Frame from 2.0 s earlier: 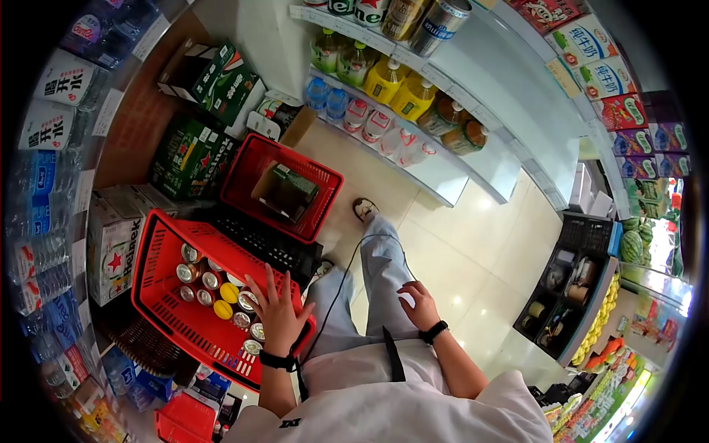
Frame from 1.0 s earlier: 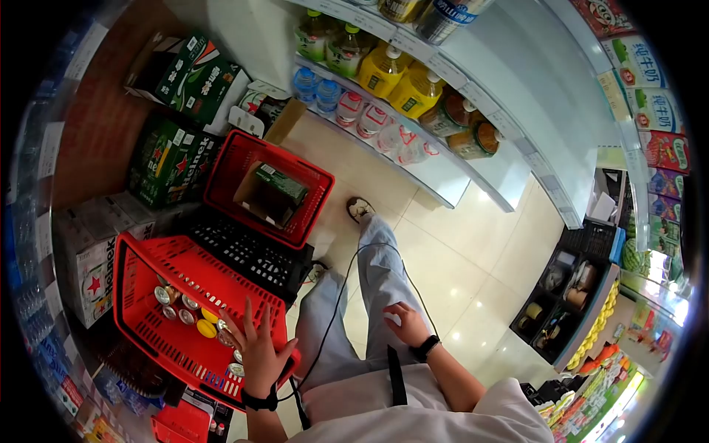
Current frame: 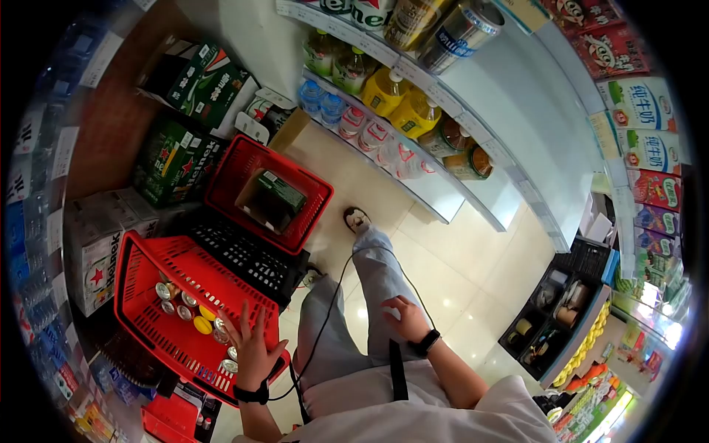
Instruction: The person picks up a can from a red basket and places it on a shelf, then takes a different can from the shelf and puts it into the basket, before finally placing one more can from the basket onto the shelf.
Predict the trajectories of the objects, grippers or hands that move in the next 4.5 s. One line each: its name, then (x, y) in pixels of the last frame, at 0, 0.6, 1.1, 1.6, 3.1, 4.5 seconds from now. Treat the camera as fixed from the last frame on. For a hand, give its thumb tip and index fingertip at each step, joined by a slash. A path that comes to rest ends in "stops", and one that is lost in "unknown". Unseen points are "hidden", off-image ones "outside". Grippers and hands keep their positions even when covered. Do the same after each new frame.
left hand: (284, 342)/(263, 308) (268, 359)/(236, 338) (239, 398)/(213, 390) (225, 403)/(205, 398) (228, 386)/(208, 378) (229, 381)/(229, 385)
right hand: (385, 311)/(384, 304) (369, 319)/(365, 308) (330, 347)/(322, 340) (321, 349)/(313, 342) (333, 349)/(328, 339) (344, 345)/(340, 337)

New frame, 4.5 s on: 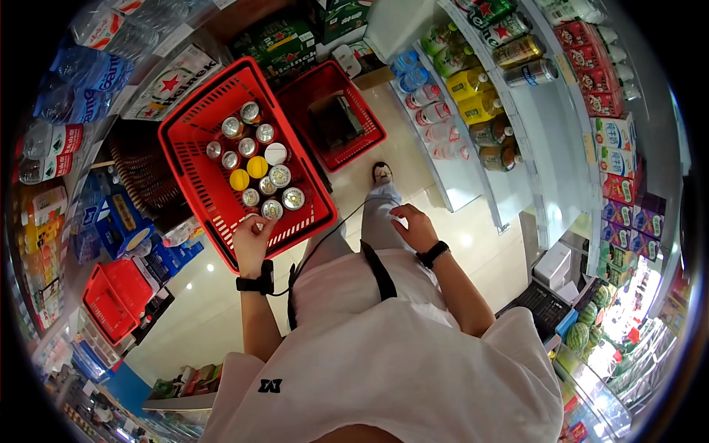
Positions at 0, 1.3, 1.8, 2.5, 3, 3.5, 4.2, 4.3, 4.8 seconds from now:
left hand: (272, 217)/(265, 224) (279, 217)/(274, 219) (281, 219)/(274, 221) (282, 220)/(276, 222) (283, 221)/(277, 223) (317, 222)/(307, 203) (339, 237)/(317, 211) (337, 236)/(317, 210) (334, 231)/(316, 207)

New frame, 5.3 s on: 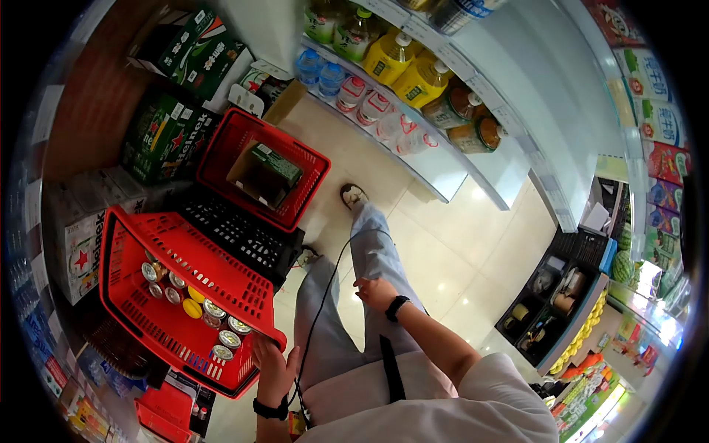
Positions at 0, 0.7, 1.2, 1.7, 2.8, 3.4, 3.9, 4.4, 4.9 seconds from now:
left hand: (298, 347)/(265, 326) (303, 344)/(269, 329) (297, 343)/(269, 329) (258, 344)/(222, 324) (230, 307)/(204, 290) stops
right hand: (359, 291)/(357, 284) (344, 280)/(340, 270) (345, 273)/(341, 262) (342, 278)/(339, 269) (347, 283)/(345, 274) (348, 283)/(345, 275) (347, 280)/(345, 272) stops

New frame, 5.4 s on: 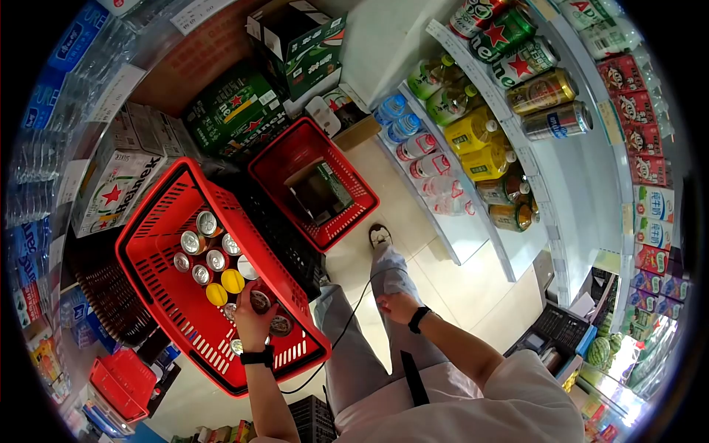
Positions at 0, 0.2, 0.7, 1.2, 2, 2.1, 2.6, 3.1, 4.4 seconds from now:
left hand: (275, 304)/(255, 281) (275, 304)/(255, 280) (275, 304)/(254, 281) (275, 303)/(255, 280) (274, 303)/(255, 280) (274, 303)/(256, 280) (275, 303)/(256, 280) (273, 302)/(255, 279) (253, 348)/(240, 330)
right hand: (380, 306)/(379, 299) (379, 305)/(378, 299) (417, 233)/(423, 200) (474, 155)/(503, 126) (479, 154)/(504, 122) (478, 154)/(504, 122) (477, 156)/(505, 124) (479, 162)/(508, 131) (396, 293)/(395, 276)

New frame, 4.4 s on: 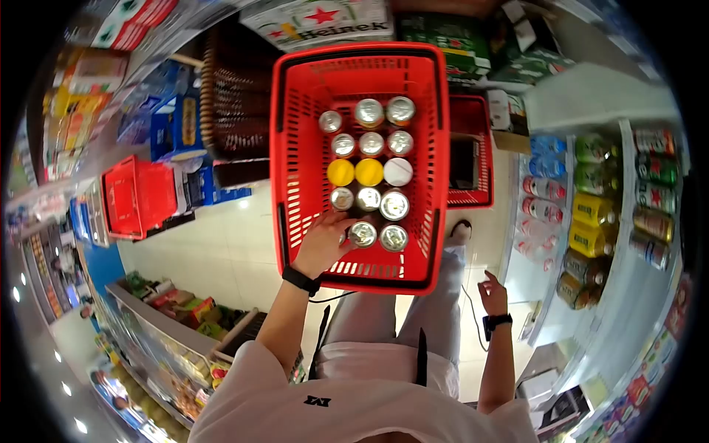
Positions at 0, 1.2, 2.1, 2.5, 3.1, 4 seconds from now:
red and gold drink can: (369, 113) (369, 113) (368, 109) (352, 103) (351, 101) (562, 373)
left hand: (354, 243)/(355, 218) (375, 220)/(374, 189) (373, 127)/(369, 95) (356, 104)/(338, 87) (346, 92)/(335, 82) (547, 387)/(592, 355)
right hand: (478, 282)/(485, 268) (481, 301)/(485, 290) (477, 300)/(481, 290) (474, 301)/(479, 292) (473, 299)/(478, 289) (525, 363)/(578, 343)

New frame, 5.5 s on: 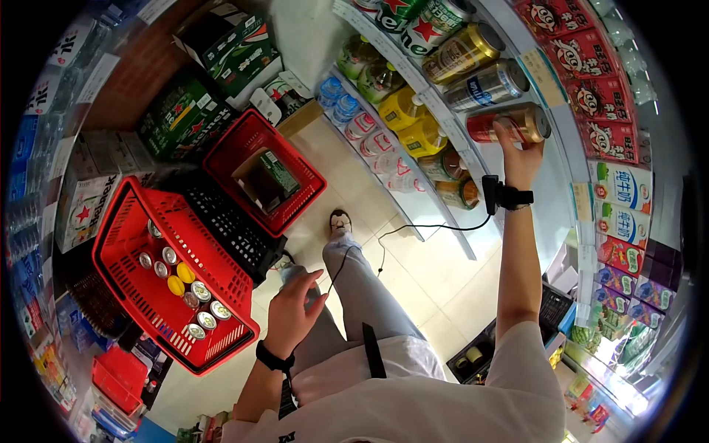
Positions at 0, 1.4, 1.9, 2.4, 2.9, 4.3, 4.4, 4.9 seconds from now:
tall dark drink can with silver top: (154, 228) (154, 228) (154, 228) (154, 228) (154, 228) (160, 222) (161, 220) (135, 252)
left hand: (323, 293)/(321, 270) (208, 351)/(197, 338) (146, 334)/(138, 322) (195, 332)/(185, 316) (202, 331)/(186, 312) (167, 231)/(148, 210) (169, 228)/(150, 208) (141, 257)/(121, 245)
right hand: (498, 121)/(523, 114) (355, 275)/(359, 258) (316, 301)/(313, 287) (317, 309)/(314, 297) unknown

